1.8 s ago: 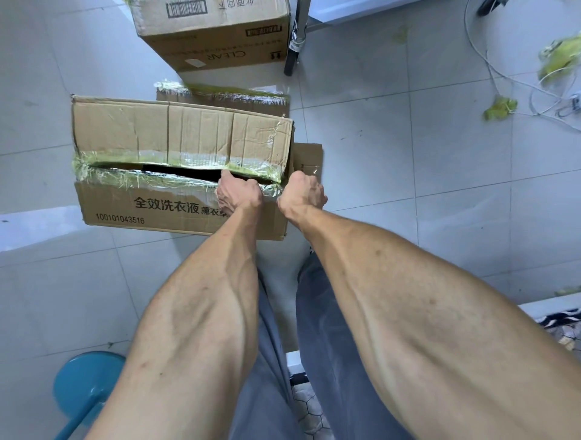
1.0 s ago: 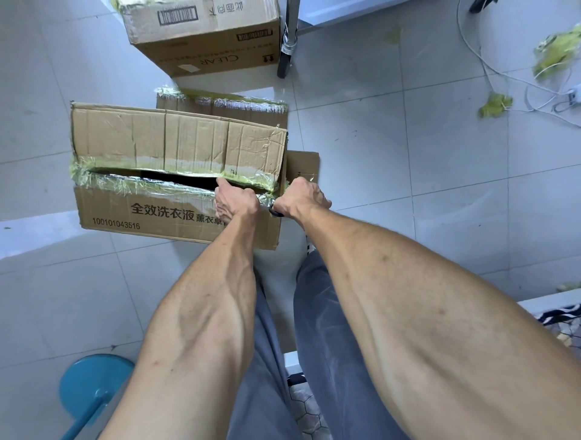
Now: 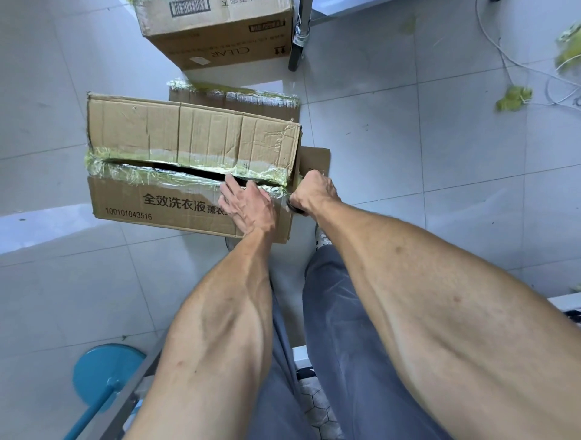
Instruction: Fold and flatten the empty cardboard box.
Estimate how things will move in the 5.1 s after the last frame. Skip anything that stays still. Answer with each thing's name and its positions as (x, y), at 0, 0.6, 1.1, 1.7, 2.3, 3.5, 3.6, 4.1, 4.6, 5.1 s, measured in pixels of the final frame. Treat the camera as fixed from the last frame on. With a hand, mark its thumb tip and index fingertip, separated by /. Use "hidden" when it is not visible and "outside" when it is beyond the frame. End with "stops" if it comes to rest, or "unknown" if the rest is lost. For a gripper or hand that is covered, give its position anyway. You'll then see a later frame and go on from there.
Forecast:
black-handled scissors: (290, 201) (291, 201) (299, 191) (296, 192) (298, 199) (304, 197) (306, 198) (299, 203) (299, 201) (296, 205)
left hand: (256, 190)/(254, 194) (263, 178)/(254, 185) (263, 190)/(264, 180) (257, 187)/(256, 183) (267, 192)/(267, 198) (263, 194)/(272, 188) (263, 196)/(273, 189) (263, 198)/(272, 190) (263, 198)/(271, 188) (259, 197)/(256, 182)
right hand: (298, 200)/(301, 192) (297, 206)/(303, 197) (310, 203)/(309, 192) (297, 193)/(308, 187) (324, 187)/(314, 185) (315, 191)/(317, 189) (313, 193)/(319, 189) (308, 193)/(308, 189) (300, 192)/(302, 187) (297, 197)/(300, 197)

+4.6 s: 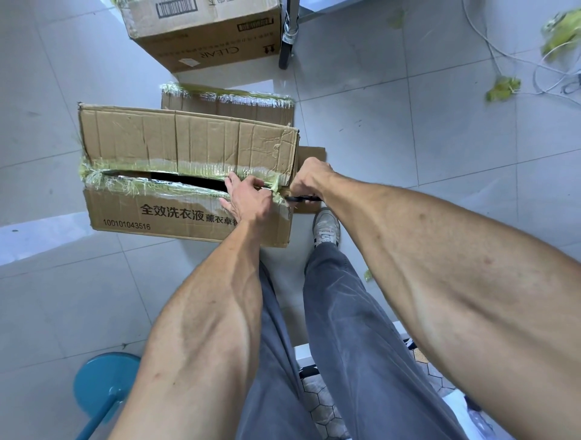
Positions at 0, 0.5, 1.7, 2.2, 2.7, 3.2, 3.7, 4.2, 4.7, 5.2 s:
large cardboard detergent box with purple stripe: (190, 176) (189, 177) (186, 168) (176, 172) (162, 184) (167, 181) (159, 188) (160, 189) (157, 194) (145, 194)
black-handled scissors: (296, 198) (292, 202) (218, 158) (137, 153) (94, 159) (94, 167) (97, 177) (83, 177) (69, 183) (82, 183)
left hand: (259, 197)/(267, 187) (255, 196)/(252, 181) (188, 195)/(176, 185) (137, 153)/(95, 203) (142, 184)/(104, 212) (139, 178)/(105, 211) (134, 181)/(105, 212) (136, 186)/(106, 217) (137, 199)/(105, 226) (117, 206)/(100, 224)
right hand: (296, 189)/(298, 183) (294, 194)/(297, 194) (205, 166)/(220, 161) (135, 163)/(144, 161) (92, 165)/(102, 166) (94, 172)/(98, 171) (101, 175)/(102, 178) (82, 181)/(96, 180) (73, 189)/(73, 180) (73, 188)/(92, 189)

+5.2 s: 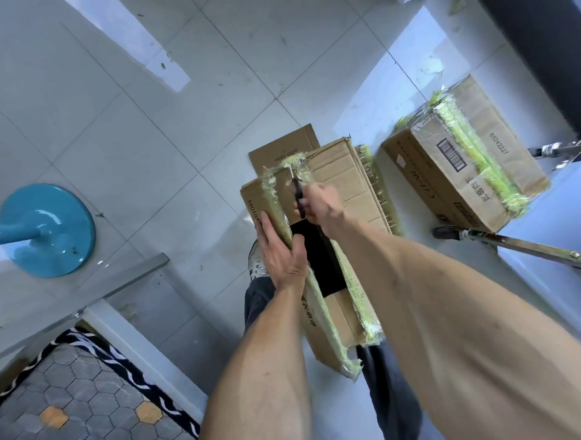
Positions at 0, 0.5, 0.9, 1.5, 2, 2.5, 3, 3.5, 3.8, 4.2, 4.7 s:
large cardboard detergent box with purple stripe: (320, 249) (309, 247) (306, 254) (319, 243) (323, 240) (326, 237) stops
black-handled scissors: (297, 189) (300, 205) (306, 209) (281, 207) (276, 177) (271, 187) (280, 179) (277, 180) (281, 184) (272, 182) (275, 175)
left hand: (297, 234)/(263, 213) (258, 246)/(242, 241) (237, 253)/(226, 270) (270, 240)/(263, 235) unknown
right hand: (292, 187)/(292, 194) (297, 211)/(305, 209) (301, 217)/(306, 211) (272, 205)/(281, 210) (268, 171)/(278, 180) (264, 180)/(272, 189) (266, 172)/(278, 180) (266, 175)/(276, 181) (275, 187)/(281, 186) (264, 180)/(270, 185) (268, 168)/(276, 177)

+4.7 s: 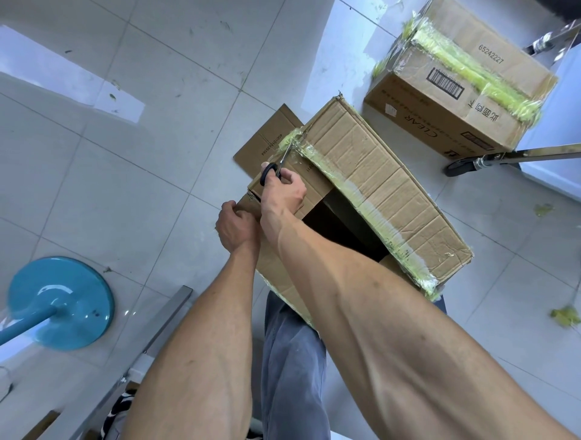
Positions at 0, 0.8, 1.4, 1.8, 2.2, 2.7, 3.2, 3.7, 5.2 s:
large cardboard detergent box with purple stripe: (345, 213) (356, 204) (339, 221) (339, 221) (339, 221) (339, 221) (339, 221) (339, 221) (360, 246)
black-handled scissors: (277, 167) (293, 149) (289, 171) (296, 227) (311, 336) outside outside outside outside
left hand: (235, 216)/(233, 205) (245, 208)/(245, 197) (246, 190)/(248, 184) (309, 224)/(307, 235) (306, 341)/(310, 342) outside outside (250, 415)/(234, 411) (401, 318)/(394, 330)
right hand: (265, 162)/(276, 169) (285, 149)/(291, 151) (288, 177)/(291, 177) (319, 247)/(320, 248) (367, 325)/(346, 314) (298, 416)/(286, 408) outside/(264, 438) (297, 372)/(295, 362) (432, 271)/(426, 260)

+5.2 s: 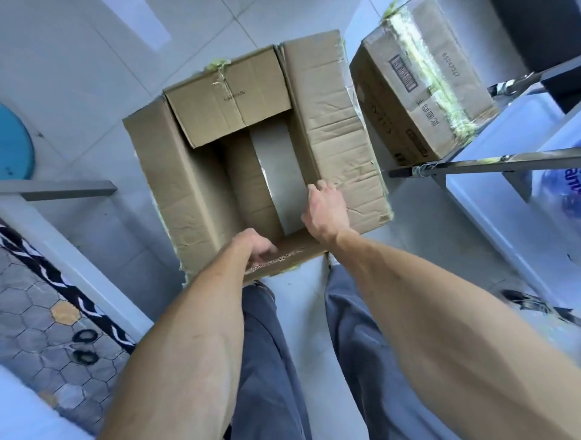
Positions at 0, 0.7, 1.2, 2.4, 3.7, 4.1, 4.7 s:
large cardboard detergent box with purple stripe: (259, 163) (254, 178) (250, 173) (247, 160) (217, 84) outside (227, 23)
left hand: (272, 248)/(262, 256) (250, 220)/(254, 218) (243, 208)/(248, 204) (219, 177)/(214, 159) (89, 136)/(94, 146) outside/(131, 10) (254, 128)/(262, 112)
right hand: (311, 207)/(312, 198) (287, 185)/(284, 188) (243, 114)/(247, 113) (205, 91)/(203, 67) (213, 202)/(198, 185) unknown

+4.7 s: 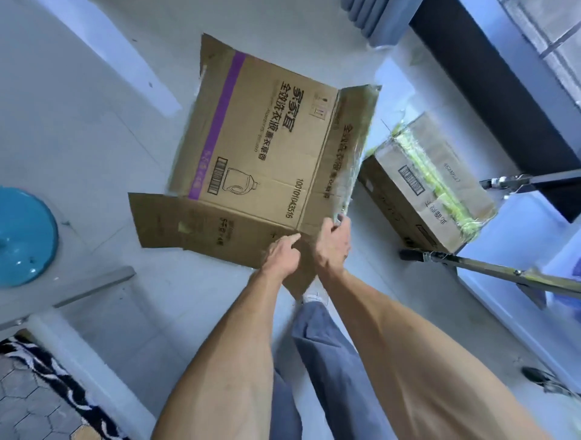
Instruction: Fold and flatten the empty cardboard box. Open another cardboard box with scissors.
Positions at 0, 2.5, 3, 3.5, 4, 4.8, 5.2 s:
large cardboard detergent box with purple stripe: (263, 159) (196, 72) stops
left hand: (287, 250)/(292, 231) (214, 133)/(212, 139) (271, 105)/(263, 101) (323, 135)/(317, 129) (254, 220)/(246, 213) outside outside
right hand: (330, 222)/(335, 217) (258, 110)/(264, 110) (304, 119)/(308, 123) (372, 160)/(374, 158) (304, 212)/(302, 209) (164, 360)/(163, 351) (149, 387)/(150, 378)

